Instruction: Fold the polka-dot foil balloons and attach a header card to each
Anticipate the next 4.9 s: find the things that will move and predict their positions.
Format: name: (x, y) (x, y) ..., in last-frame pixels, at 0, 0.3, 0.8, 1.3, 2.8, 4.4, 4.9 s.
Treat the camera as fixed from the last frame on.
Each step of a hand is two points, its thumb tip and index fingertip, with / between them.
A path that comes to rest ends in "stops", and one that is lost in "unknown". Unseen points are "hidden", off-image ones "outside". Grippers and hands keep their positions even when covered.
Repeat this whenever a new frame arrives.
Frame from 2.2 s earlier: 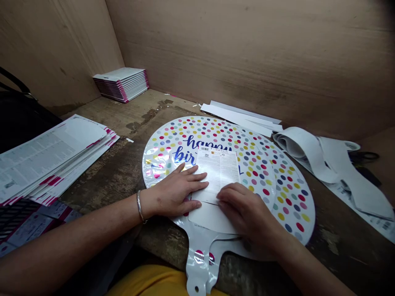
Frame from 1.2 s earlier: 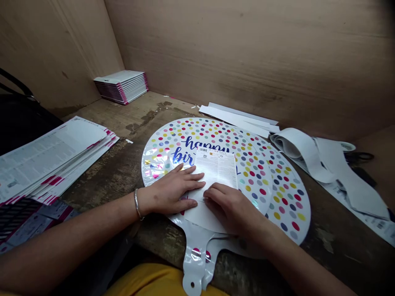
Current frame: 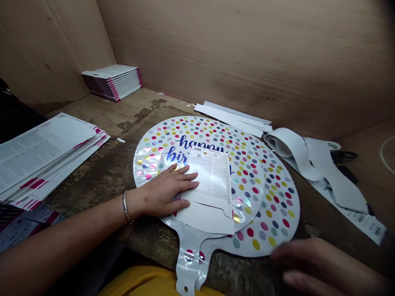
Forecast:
folded white card balloon packet: (207, 189) (209, 190) (207, 187) (207, 179) (212, 174) (103, 65) (105, 63)
left hand: (187, 203)/(201, 184) (187, 203)/(201, 184) (194, 229)/(203, 193) (197, 205)/(196, 207) (215, 200)/(210, 185) (107, 73)/(102, 69) (112, 78)/(106, 73)

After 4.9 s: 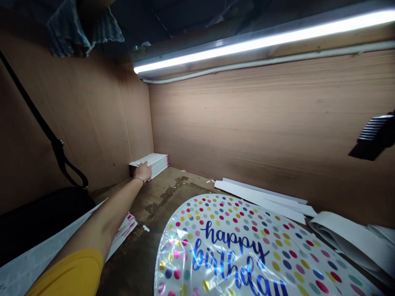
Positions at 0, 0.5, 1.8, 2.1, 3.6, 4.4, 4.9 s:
polka-dot birthday foil balloon: (230, 255) (230, 255) (233, 280) (230, 279) hidden (234, 262) (236, 276)
left hand: (151, 167)/(148, 164) (203, 279)/(209, 270) outside outside outside/(211, 261) outside outside

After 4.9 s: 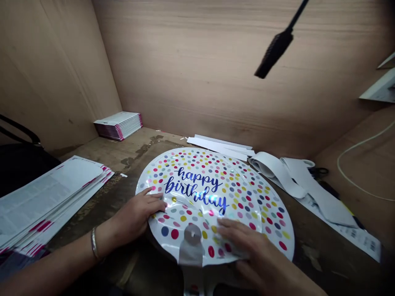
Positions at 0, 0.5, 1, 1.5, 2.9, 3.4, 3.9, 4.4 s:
polka-dot birthday foil balloon: (197, 194) (197, 193) (197, 183) (197, 185) (195, 181) (192, 180) (201, 181) (206, 218)
left hand: (152, 215)/(166, 213) (145, 194)/(151, 195) (158, 175)/(151, 179) (153, 175)/(148, 180) (202, 218)/(207, 198) (151, 188)/(147, 172) (191, 197)/(192, 189) (178, 208)/(188, 204)
right hand: (240, 258)/(219, 235) (244, 222)/(231, 213) (236, 186)/(241, 196) (244, 193)/(245, 201) (248, 208)/(246, 192) (222, 213)/(217, 197) (240, 207)/(230, 203) (236, 255)/(217, 215)

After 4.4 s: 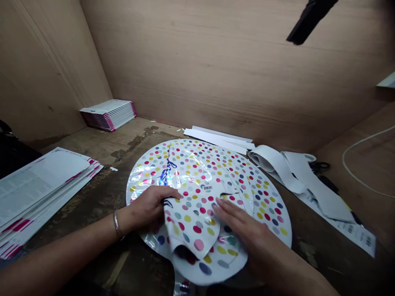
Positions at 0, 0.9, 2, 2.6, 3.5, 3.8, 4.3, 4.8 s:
polka-dot birthday foil balloon: (201, 215) (190, 184) (188, 180) (190, 182) (185, 180) (186, 181) (190, 185) (219, 151)
left hand: (171, 205)/(182, 201) (157, 187)/(157, 193) (155, 189)/(164, 186) (190, 195)/(192, 177) (166, 162)/(166, 151) (161, 194)/(167, 175) (178, 163)/(172, 162) (195, 162)/(197, 162)
right hand: (230, 255)/(212, 212) (223, 192)/(223, 200) (219, 189)/(221, 195) (223, 185)/(228, 183) (196, 196)/(194, 183) (195, 196)/(194, 182) (197, 197)/(194, 183) (233, 156)/(233, 141)

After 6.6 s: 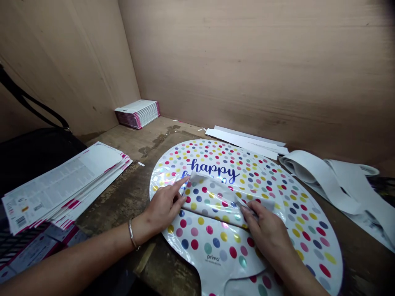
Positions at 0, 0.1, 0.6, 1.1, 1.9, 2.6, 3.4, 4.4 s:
polka-dot birthday foil balloon: (215, 201) (214, 201) (216, 219) (214, 206) (209, 210) (210, 205) (225, 206) (230, 213)
left hand: (185, 198)/(189, 183) (183, 202)/(190, 185) (175, 214)/(181, 216) (179, 211)/(179, 205) (171, 213)/(172, 218) (178, 197)/(185, 186) (209, 210)/(211, 188) (212, 226)/(219, 194)
right hand: (241, 205)/(243, 212) (241, 205)/(242, 211) (262, 255)/(240, 247) (238, 219)/(238, 232) (233, 225)/(230, 236) (227, 204)/(231, 212) (240, 218)/(242, 196) (223, 195)/(227, 197)

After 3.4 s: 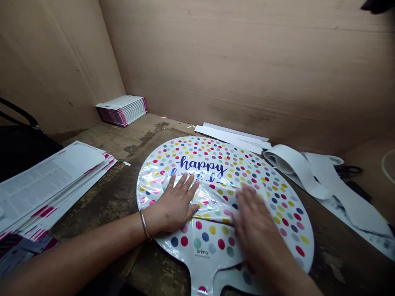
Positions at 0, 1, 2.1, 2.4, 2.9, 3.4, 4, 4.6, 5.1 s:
polka-dot birthday foil balloon: (213, 201) (218, 208) (211, 196) (211, 199) (211, 197) (211, 197) (220, 196) (206, 216) (245, 205)
flat white printed header card: (48, 178) (48, 178) (48, 178) (48, 178) (48, 178) (48, 178) (48, 178) (48, 178) (23, 185)
left hand: (198, 206)/(200, 184) (201, 222)/(207, 190) (189, 206)/(189, 210) (193, 200)/(191, 197) (198, 205)/(211, 197) (200, 205)/(214, 200) (207, 208)/(216, 209) (196, 210)/(200, 203) (60, 192)/(63, 189)
right hand: (227, 211)/(229, 191) (211, 191)/(215, 192) (227, 213)/(227, 221) (227, 206)/(230, 212) (218, 216)/(219, 195) (216, 220)/(217, 196) (241, 210)/(230, 200) (214, 209)/(203, 201) unknown

